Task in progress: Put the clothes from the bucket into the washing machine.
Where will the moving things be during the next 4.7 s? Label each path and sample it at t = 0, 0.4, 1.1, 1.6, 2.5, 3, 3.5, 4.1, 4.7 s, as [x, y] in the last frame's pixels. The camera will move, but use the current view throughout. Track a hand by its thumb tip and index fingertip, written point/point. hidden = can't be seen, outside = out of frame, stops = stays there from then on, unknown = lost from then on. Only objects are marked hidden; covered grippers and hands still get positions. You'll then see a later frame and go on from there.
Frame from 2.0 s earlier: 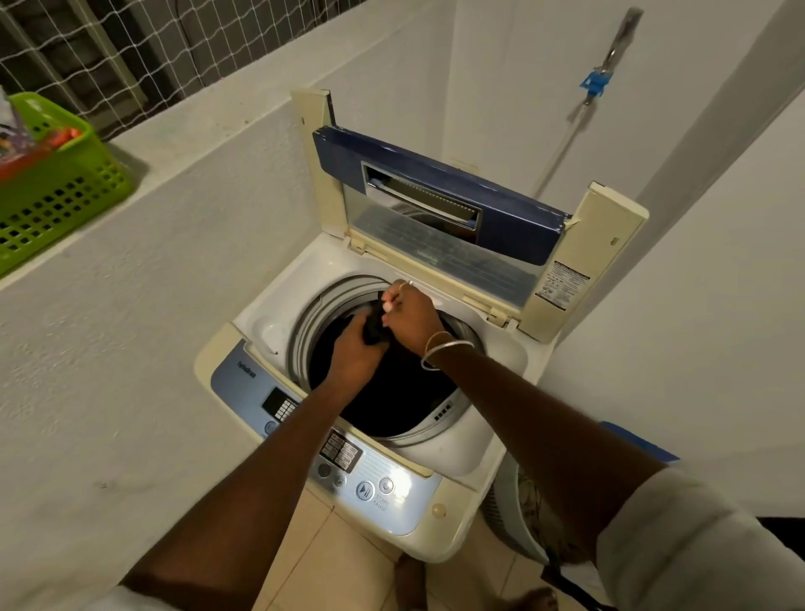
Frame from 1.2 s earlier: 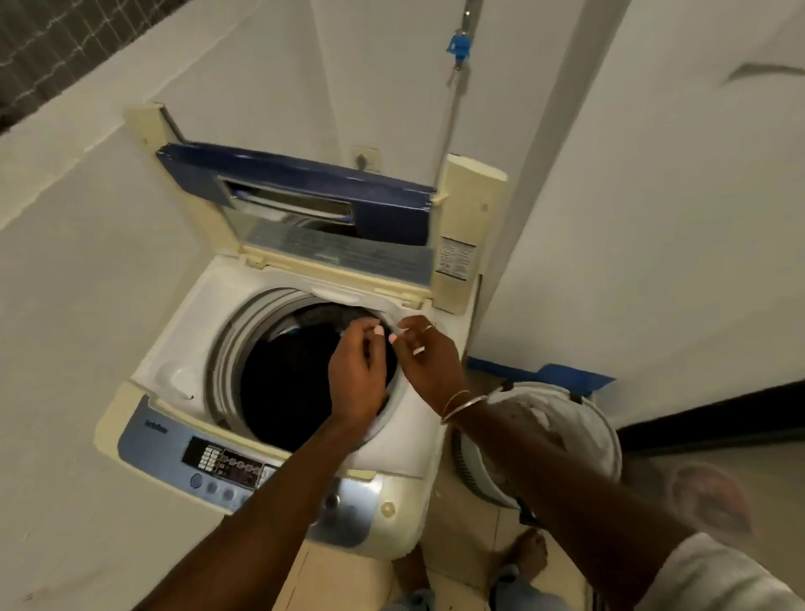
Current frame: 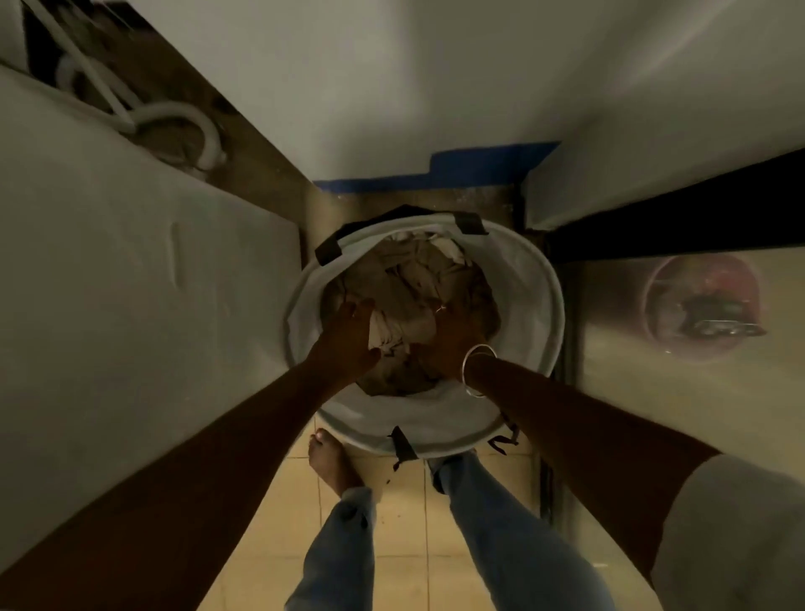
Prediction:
large tan sheet: [406, 309] [407, 311] [390, 318] [170, 592] hidden hidden hidden hidden hidden
left hand: [381, 348]/[368, 295] [397, 330]/[382, 272] [434, 394]/[353, 283] outside/[81, 296] unknown
right hand: [397, 344]/[426, 306] [391, 324]/[416, 291] [398, 336]/[404, 303] [200, 549]/[181, 460] unknown

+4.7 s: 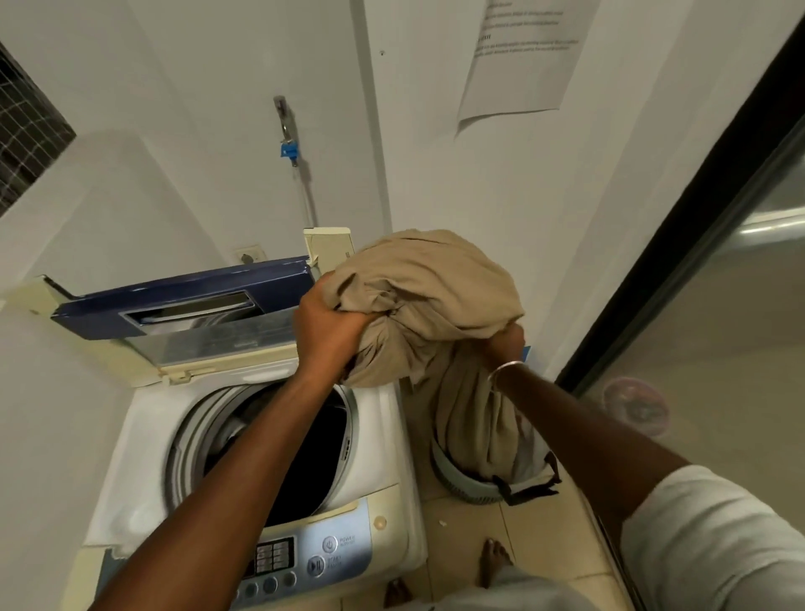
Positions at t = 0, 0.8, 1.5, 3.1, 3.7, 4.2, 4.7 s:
large tan sheet: [434, 315] [464, 296] [440, 306] [483, 326] [456, 308] [459, 303] [471, 321]
left hand: [382, 295]/[362, 280] [466, 342]/[409, 298] [375, 317]/[401, 301] [475, 329]/[426, 268] [409, 290]/[392, 278] [408, 318]/[423, 305] [417, 349]/[429, 345]
right hand: [491, 322]/[491, 320] [504, 241]/[492, 249] [511, 309]/[553, 266] [462, 294]/[444, 276] [572, 316]/[585, 338] [545, 323]/[517, 323] [543, 298]/[524, 292]

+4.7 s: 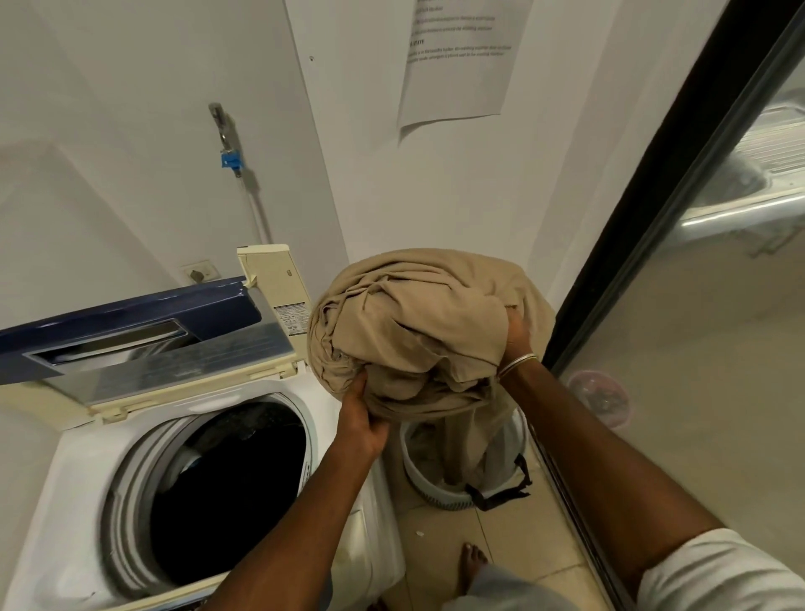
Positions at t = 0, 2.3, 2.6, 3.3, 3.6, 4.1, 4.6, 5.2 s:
large tan sheet: [425, 334] hidden [311, 373] [228, 443] [212, 465] [231, 456] [238, 456] [222, 467]

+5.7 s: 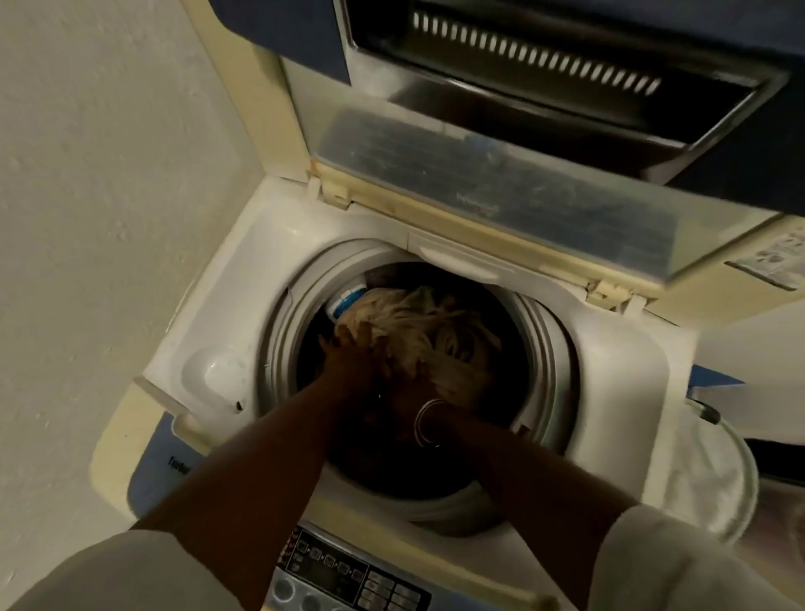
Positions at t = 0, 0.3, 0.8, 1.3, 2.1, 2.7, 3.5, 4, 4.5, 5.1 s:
cream patterned cloth: [622, 438] [622, 438] [622, 438] [622, 438] [622, 438] [592, 432] [600, 460] [663, 491] [795, 505] outside

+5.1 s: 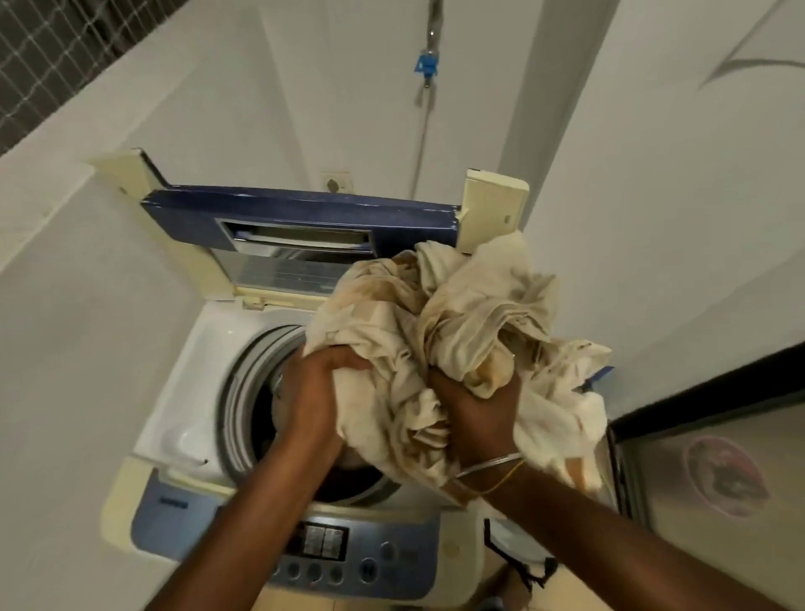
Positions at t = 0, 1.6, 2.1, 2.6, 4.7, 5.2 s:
cream patterned cloth: [447, 353] hidden hidden [342, 394] [338, 392] [331, 415]

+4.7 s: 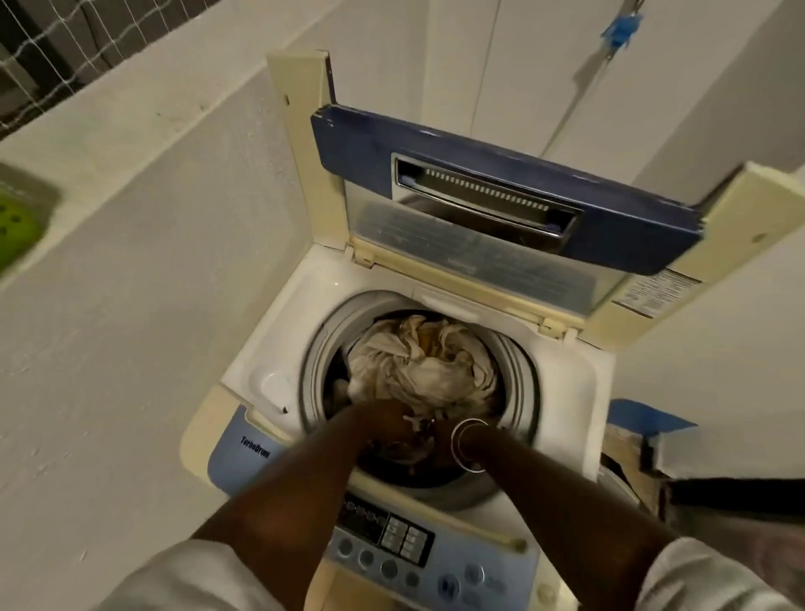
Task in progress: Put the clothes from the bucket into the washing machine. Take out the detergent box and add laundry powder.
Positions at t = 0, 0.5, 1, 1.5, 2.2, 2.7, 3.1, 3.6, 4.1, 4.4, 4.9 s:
cream patterned cloth: [419, 375] [412, 399] stops
white detergent drawer: [447, 307] [447, 307] [447, 307] [447, 307] [447, 307] [447, 307] [447, 303] [446, 306] [447, 310] [444, 316] [435, 322]
left hand: [423, 441]/[419, 429] [460, 405]/[455, 374] [667, 573]/[669, 527] outside/[651, 556] [412, 368]/[411, 342] [419, 309]/[428, 317] [424, 293]/[437, 296] [421, 286]/[437, 303] [414, 294]/[421, 305] [405, 305]/[419, 315] [393, 319]/[408, 315]
right hand: [417, 472]/[422, 443] [464, 423]/[485, 387] [663, 586]/[690, 556] outside/[719, 605] [414, 372]/[439, 360] [456, 320]/[441, 326] [469, 312]/[459, 307] [481, 301]/[451, 309] [472, 309]/[454, 319] [469, 321]/[458, 333] [449, 345]/[448, 339]

